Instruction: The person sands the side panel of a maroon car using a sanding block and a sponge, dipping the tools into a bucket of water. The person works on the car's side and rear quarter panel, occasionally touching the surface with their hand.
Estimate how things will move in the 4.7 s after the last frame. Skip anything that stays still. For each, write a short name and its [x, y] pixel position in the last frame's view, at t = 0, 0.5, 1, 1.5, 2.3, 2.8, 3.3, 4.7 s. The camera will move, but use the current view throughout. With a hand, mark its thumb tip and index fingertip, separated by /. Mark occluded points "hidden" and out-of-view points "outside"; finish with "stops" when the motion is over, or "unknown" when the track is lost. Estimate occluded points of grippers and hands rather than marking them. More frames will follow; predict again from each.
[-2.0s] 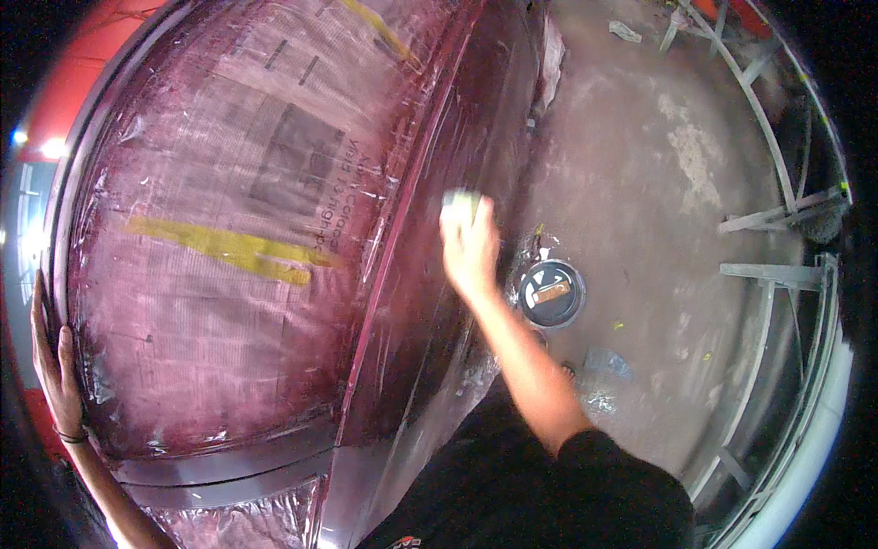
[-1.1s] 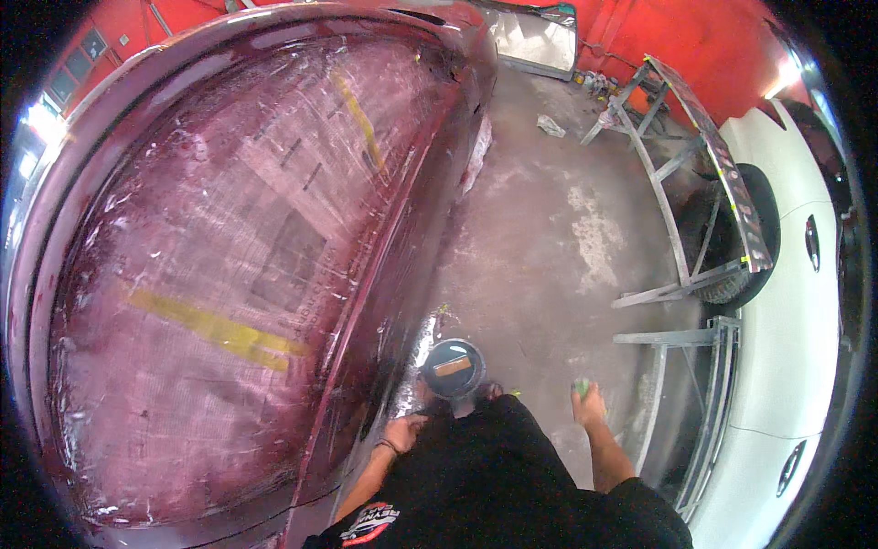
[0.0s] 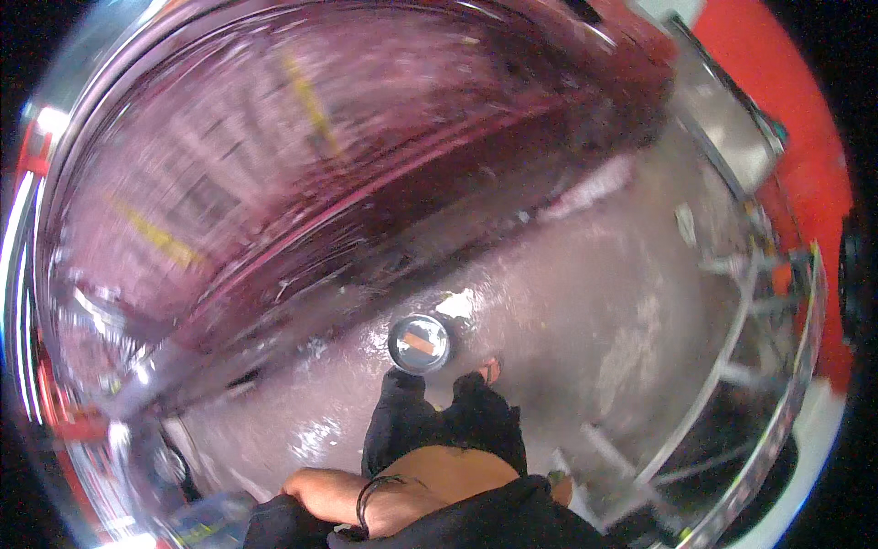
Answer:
green sanding block with sandpaper: [557, 479] [616, 361] [499, 349] [494, 335] [495, 338] [414, 200] [429, 182] [557, 144]
left hand: [452, 535]/[482, 531] [438, 535]/[465, 524] [324, 462]/[336, 459] [476, 339]/[472, 339] [486, 334]/[487, 331] [356, 239]/[374, 224] [385, 206]/[409, 197] [403, 208]/[431, 189]
right hand: [554, 474]/[564, 469] [599, 367]/[608, 357] [493, 343]/[507, 348] [487, 330]/[498, 336] [491, 328]/[490, 328] [403, 186]/[423, 197] [449, 170]/[455, 173] [551, 131]/[562, 150]

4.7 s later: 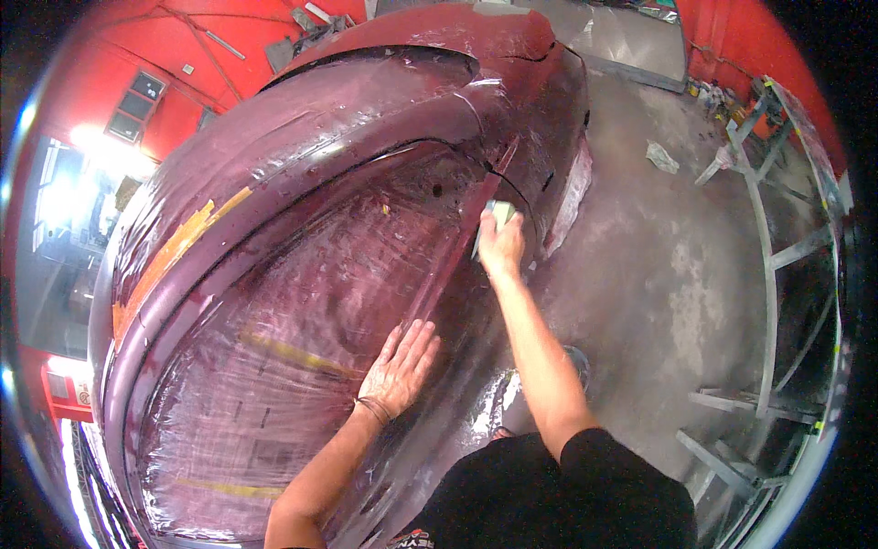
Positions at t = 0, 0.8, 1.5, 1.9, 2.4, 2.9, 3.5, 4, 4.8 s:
green sanding block with sandpaper: [499, 215] [519, 192] [527, 213] [522, 227] [537, 216] [493, 292] [470, 344] [456, 341] [433, 370]
left hand: [426, 366]/[436, 338] [426, 369]/[437, 339] [419, 374]/[430, 342] [417, 375]/[429, 343] [419, 375]/[433, 341] [419, 367]/[437, 334] [422, 346]/[442, 321] [415, 346]/[444, 319] [439, 364]/[433, 320]
right hand: [486, 212]/[507, 216] [509, 187]/[527, 197] [516, 211]/[530, 217] [512, 225]/[523, 230] [522, 218]/[532, 222] [482, 295]/[496, 293] [455, 348]/[469, 347] [445, 347]/[464, 342] [424, 359]/[438, 350]

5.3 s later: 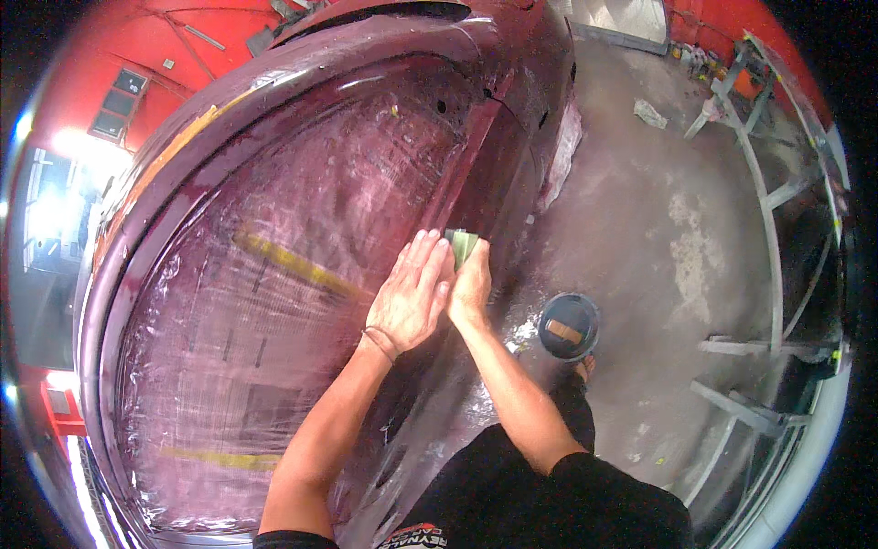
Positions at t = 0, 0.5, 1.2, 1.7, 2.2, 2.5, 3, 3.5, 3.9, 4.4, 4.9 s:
green sanding block with sandpaper: [461, 246] [479, 194] [521, 124] [525, 135] [527, 137] [484, 219] [490, 226] [498, 189] [496, 130] [528, 142] [563, 143]
left hand: [444, 285]/[440, 241] [451, 299]/[448, 257] [464, 297]/[458, 253] [461, 301]/[455, 257] [461, 303]/[455, 258] [452, 310]/[446, 265] [447, 313]/[444, 267] [445, 317]/[441, 270] [444, 315]/[438, 271] [449, 317]/[451, 268] [503, 276]/[475, 244]
right hand: [450, 236]/[468, 234] [469, 178]/[491, 178] [509, 121]/[526, 129] [504, 136]/[523, 143] [514, 135]/[528, 144] [473, 208]/[493, 206] [480, 212]/[497, 211] [489, 179]/[506, 183] [486, 127]/[507, 138] [518, 134]/[529, 141] [551, 131]/[549, 148]

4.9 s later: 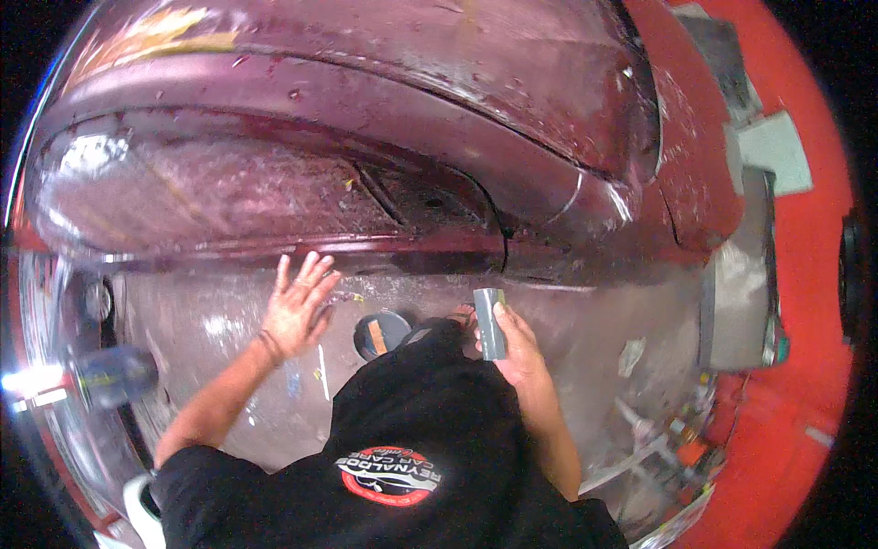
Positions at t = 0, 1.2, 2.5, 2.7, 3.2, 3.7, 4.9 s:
green sanding block with sandpaper: [490, 321] [414, 300] [364, 270] [433, 248] [418, 260] [370, 262] [232, 254]
left hand: [325, 312]/[337, 277] [397, 296]/[394, 283] [372, 256]/[373, 271] [425, 241]/[415, 256] [407, 254]/[401, 266] [372, 257]/[367, 269] [241, 243]/[238, 257]
right hand: [498, 306]/[485, 304] [467, 269]/[463, 257] [312, 154]/[284, 156] [326, 133]/[298, 140] [325, 118]/[295, 126] [324, 123]/[297, 129] [355, 118]/[330, 136]

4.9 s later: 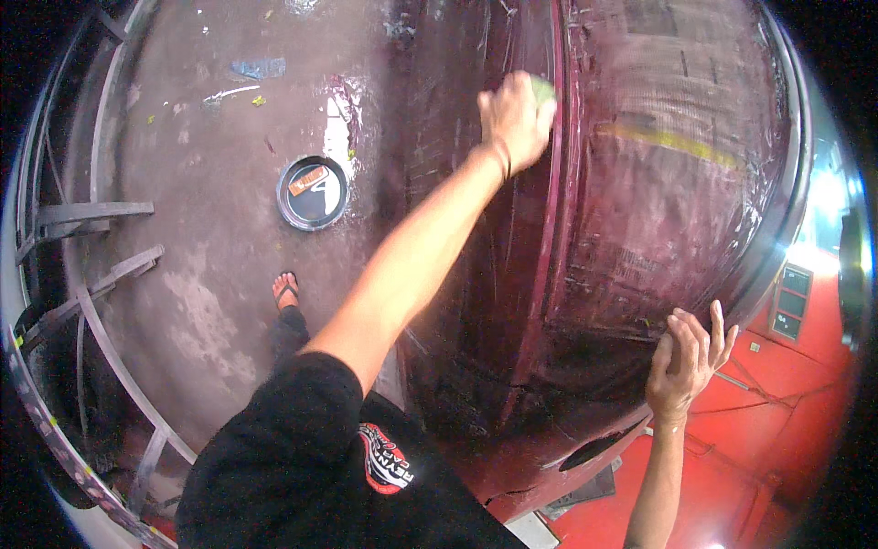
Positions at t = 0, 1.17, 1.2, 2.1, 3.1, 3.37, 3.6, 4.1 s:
green sanding block with sandpaper: [539, 93] [482, 177] [480, 209] [532, 77] [253, 274] [225, 305] [293, 308] [426, 315]
left hand: [553, 114]/[529, 96] [494, 188]/[476, 171] [492, 209]/[474, 192] [537, 101]/[525, 97] [175, 302]/[160, 284] [235, 313]/[223, 290] [318, 330]/[310, 316] [438, 325]/[423, 305]
right hand: [675, 335]/[675, 320] [671, 348]/[676, 329] [671, 348]/[676, 329] [670, 339]/[675, 324] [293, 475]/[291, 471] [292, 495]/[289, 490] [314, 490]/[312, 484] [395, 508]/[396, 502]

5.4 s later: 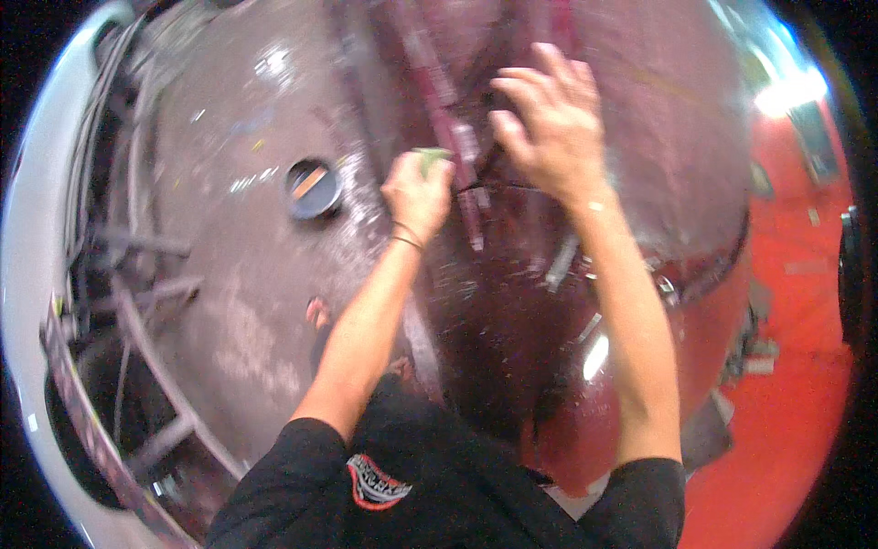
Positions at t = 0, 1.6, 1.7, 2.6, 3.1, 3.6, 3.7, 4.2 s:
green sanding block with sandpaper: [434, 159] [390, 187] [388, 183] [366, 140] [251, 314] [267, 444] [268, 445] [304, 450]
left hand: [439, 161]/[427, 157] [406, 174]/[392, 170] [407, 177]/[393, 173] [385, 138]/[382, 138] [270, 316]/[253, 306] [292, 447]/[276, 432] [291, 450]/[275, 435] [315, 455]/[297, 441]
right hand: [499, 112]/[500, 82] [449, 111]/[458, 87] [451, 114]/[460, 90] [431, 78]/[439, 54] [381, 356]/[384, 342] [410, 517]/[409, 515] [403, 521]/[400, 519] [414, 548]/[410, 546]

